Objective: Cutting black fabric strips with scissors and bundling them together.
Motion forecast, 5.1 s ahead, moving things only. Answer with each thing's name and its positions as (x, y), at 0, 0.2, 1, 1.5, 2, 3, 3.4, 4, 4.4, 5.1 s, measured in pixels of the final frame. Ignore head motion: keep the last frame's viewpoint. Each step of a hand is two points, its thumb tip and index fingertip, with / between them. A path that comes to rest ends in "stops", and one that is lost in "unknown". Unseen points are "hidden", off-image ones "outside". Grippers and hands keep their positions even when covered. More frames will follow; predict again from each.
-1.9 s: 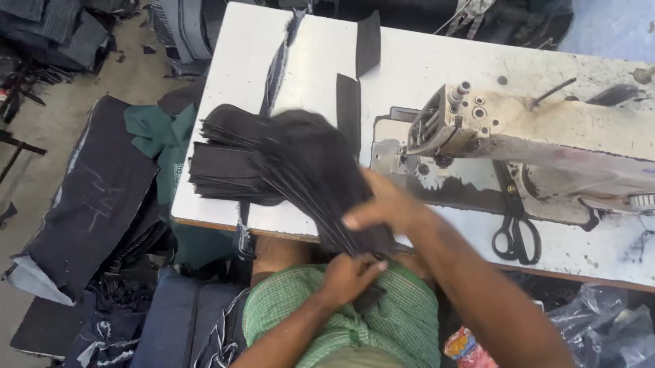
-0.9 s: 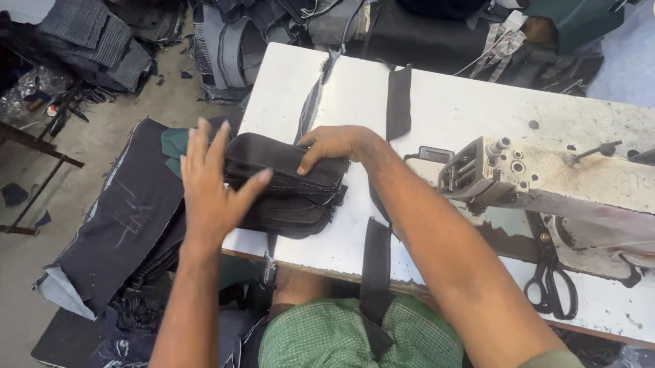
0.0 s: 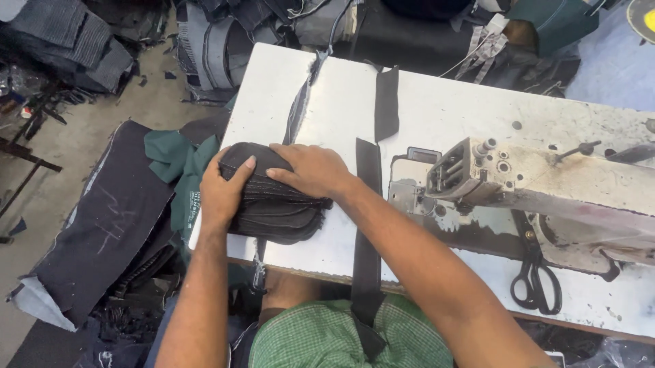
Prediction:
stack of black fabric strips: (272, 176) (272, 180) (289, 179) stops
large black-handled scissors: (531, 254) (531, 254) (531, 254) (531, 254) (531, 254) (522, 260) (509, 307) (433, 355) (422, 356) (427, 289)
black fabric strip: hidden hidden hidden hidden (409, 318) (445, 267) stops
black fabric strip: (366, 271) (366, 271) (366, 271) (378, 269) (383, 271) (361, 251) (356, 250) (353, 251) (354, 250) (386, 287)
left hand: (250, 159)/(229, 147) (242, 157)/(220, 144) (369, 321)/(368, 305) (399, 308)/(402, 301) (407, 303)/(397, 296) (386, 272)/(375, 265) (380, 279)/(377, 263) (368, 273)/(365, 267) (370, 276)/(368, 270) (361, 333)/(385, 297)
right hand: (269, 169)/(275, 144) (280, 162)/(285, 136) (354, 313)/(352, 303) unknown

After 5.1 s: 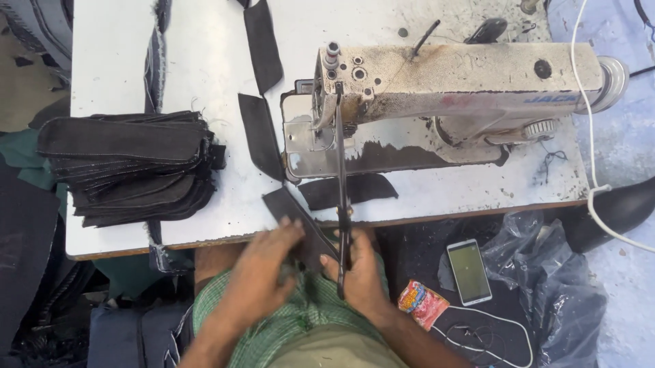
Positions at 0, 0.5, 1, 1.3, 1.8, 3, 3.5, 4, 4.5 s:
large black-handled scissors: (344, 215) (440, 215) (415, 226) (350, 271) (348, 264) (445, 168) (352, 273) (361, 236) (462, 168)
black fabric strip: (299, 225) (347, 241) (333, 176) (337, 176) (345, 177) hidden hidden hidden hidden
black fabric strip: (261, 136) (243, 181) (243, 179) (246, 178) (240, 182) (344, 178) (344, 178) (344, 178) hidden
black fabric strip: (263, 47) (258, 104) (263, 114) (263, 114) (263, 114) (286, 212) (291, 216) (329, 261) (354, 203)
black fabric strip: hidden (241, 28) (241, 28) (241, 28) (241, 28) (241, 28) (241, 28) (280, 212) (269, 216)
black fabric strip: hidden hidden hidden hidden hidden (245, 48) (245, 48) (257, 151) (236, 110)
black fabric strip: hidden hidden hidden hidden hidden hidden hidden (253, 51) (237, 111)
left hand: (289, 274)/(302, 234) (264, 231)/(270, 232) (289, 195)/(282, 192) (289, 194)/(283, 191) (284, 203)/(279, 203) (284, 205)/(280, 202) (285, 209)/(283, 206) (319, 254)/(314, 250) (285, 245)/(273, 228)
right hand: (322, 260)/(336, 235) (400, 250)/(423, 229) (388, 254)/(406, 238) (374, 314)/(352, 299) (349, 310)/(347, 291) (397, 198)/(425, 189) (374, 318)/(356, 303) (337, 282)/(347, 251) (399, 194)/(427, 182)

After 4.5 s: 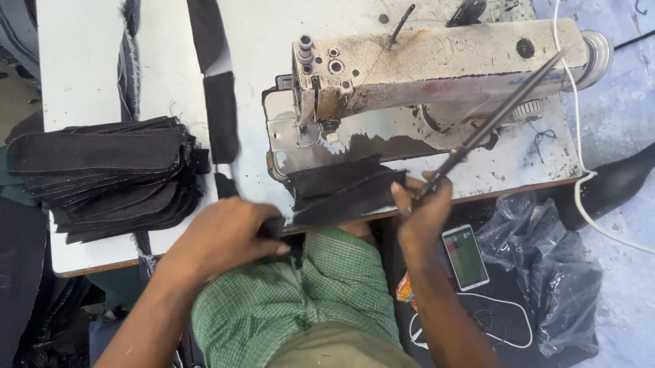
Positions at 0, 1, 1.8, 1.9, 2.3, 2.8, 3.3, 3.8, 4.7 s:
large black-handled scissors: (455, 158) (336, 255) (466, 163) (444, 156) (386, 239) (336, 246) (424, 200) (434, 157) (340, 205)
black fabric strip: (348, 201) (340, 179) hidden hidden hidden hidden hidden hidden hidden
black fabric strip: (261, 223) (274, 209) (353, 201) (347, 177) (335, 176) (335, 176) (335, 176) hidden hidden
black fabric strip: (221, 118) (221, 118) (262, 221) (266, 211) (264, 201) (266, 213) (325, 248) (334, 171) (334, 171)
black fabric strip: (208, 33) (208, 33) (208, 33) (208, 33) (208, 33) (208, 33) (238, 171) (270, 208) (264, 214)
black fabric strip: hidden hidden (213, 39) (213, 39) (213, 39) (213, 39) (233, 91) (235, 142) (235, 142)
left hand: (280, 249)/(268, 233) (273, 206)/(271, 204) (255, 223)/(249, 217) (265, 205)/(263, 202) (262, 194)/(261, 191) (264, 207)/(260, 207) (274, 259)/(259, 243) (271, 197)/(267, 195) (292, 234)/(295, 227)
right hand: (394, 189)/(421, 175) (347, 293)/(337, 282) (401, 196)/(426, 179) (397, 177)/(422, 165) (384, 265)/(381, 252) (340, 291)/(337, 269) (377, 253)/(397, 221) (393, 181)/(417, 169) (340, 255)/(350, 227)

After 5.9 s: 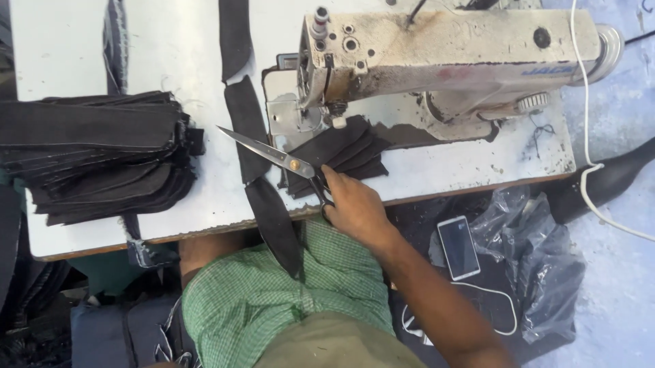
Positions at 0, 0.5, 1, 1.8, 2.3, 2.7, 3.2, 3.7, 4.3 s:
large black-handled scissors: (297, 166) (297, 162) (296, 163) (300, 163) (297, 147) (298, 157) (345, 205) (403, 178) (429, 135)
black fabric strip: (274, 225) (274, 225) (274, 225) (274, 225) (274, 225) (277, 223) (314, 235) (328, 227) (340, 162)
black fabric strip: (247, 128) (247, 128) (247, 128) (247, 128) (247, 128) (247, 128) (230, 161) (240, 162) (264, 188)
black fabric strip: (234, 39) (234, 39) (234, 39) (234, 39) (234, 39) (234, 39) (221, 58) (229, 62) (229, 62)
right hand: (329, 208)/(328, 165) (329, 206)/(327, 162) (329, 206)/(328, 162) (331, 205)/(331, 159) (327, 195)/(325, 153) (333, 198)/(329, 155) (328, 257)/(338, 209) (354, 233)/(379, 205) (383, 160)/(416, 150)

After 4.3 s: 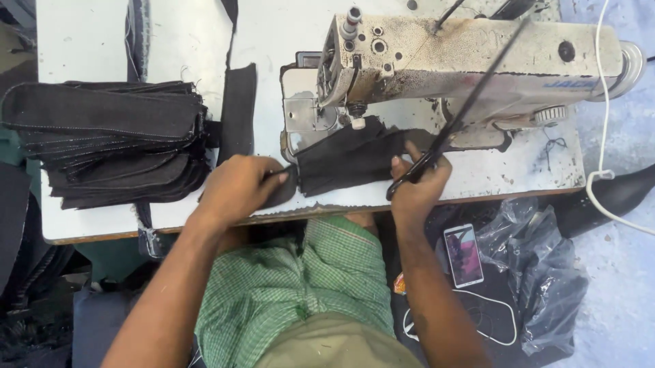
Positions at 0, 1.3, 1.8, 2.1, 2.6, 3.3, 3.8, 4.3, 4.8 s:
large black-handled scissors: (442, 141) (391, 211) (446, 147) (371, 237) (335, 229) (450, 172) (437, 152) (333, 240) (331, 213)
black fabric strip: (278, 186) (319, 243) (346, 162) (346, 162) (346, 162) (346, 162) hidden hidden hidden
black fabric strip: (238, 112) (255, 143) (271, 180) (271, 182) (269, 218) (358, 219) (346, 156) stops
black fabric strip: hidden (242, 70) (242, 70) (242, 70) (235, 74) (213, 166) (237, 150) (243, 149) (265, 173)
black fabric strip: hidden hidden hidden hidden hidden (219, 56) (234, 63) stops
left hand: (285, 181)/(279, 181) (293, 256)/(271, 232) (280, 174)/(273, 173) (273, 169)/(271, 167) (270, 203)/(271, 200) (252, 246)/(244, 243) (265, 172)/(262, 172) (270, 172)/(269, 177) (282, 235)/(280, 227)
right hand: (395, 164)/(428, 155) (356, 258)/(373, 226) (406, 164)/(433, 155) (380, 268)/(380, 251) (331, 280)/(332, 250) (397, 219)/(423, 189) (396, 168)/(428, 158) (354, 291)/(334, 267) (316, 247)/(323, 223)

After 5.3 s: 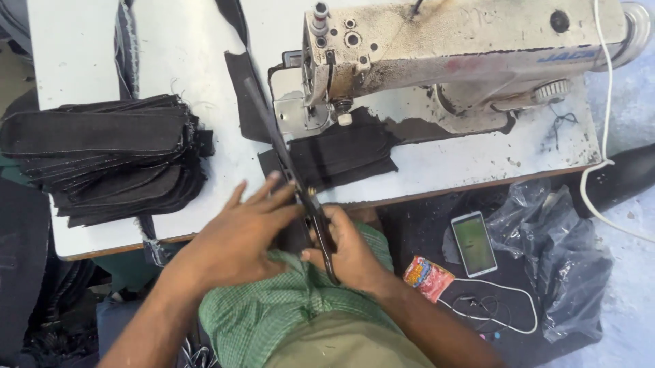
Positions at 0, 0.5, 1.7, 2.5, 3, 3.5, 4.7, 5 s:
large black-handled scissors: (307, 199) (356, 214) (321, 216) (391, 201) (449, 151) (385, 214) (330, 196) (374, 207)
black fabric strip: (287, 204) (292, 229) (293, 216) (312, 244) (354, 207) (346, 154) stops
black fabric strip: (249, 97) (249, 97) (249, 97) (236, 169) (276, 222) (272, 170) (295, 206) (318, 236)
black fabric strip: (233, 18) (233, 18) (233, 18) (241, 81) (244, 121) (244, 121) (244, 121) (245, 155)
left hand: (278, 264)/(298, 206) (291, 231)/(292, 220) (296, 267)/(302, 250) (234, 258)/(243, 240) (262, 226)/(256, 228) (270, 171)/(265, 172) (297, 257)/(308, 225) (244, 243)/(247, 210)
right hand: (305, 256)/(315, 219) (351, 262)/(362, 228) (310, 277)/(317, 231) (364, 253)/(379, 217) (399, 195)/(428, 171) (368, 253)/(378, 223) (314, 239)/(327, 209) (349, 261)/(363, 211)

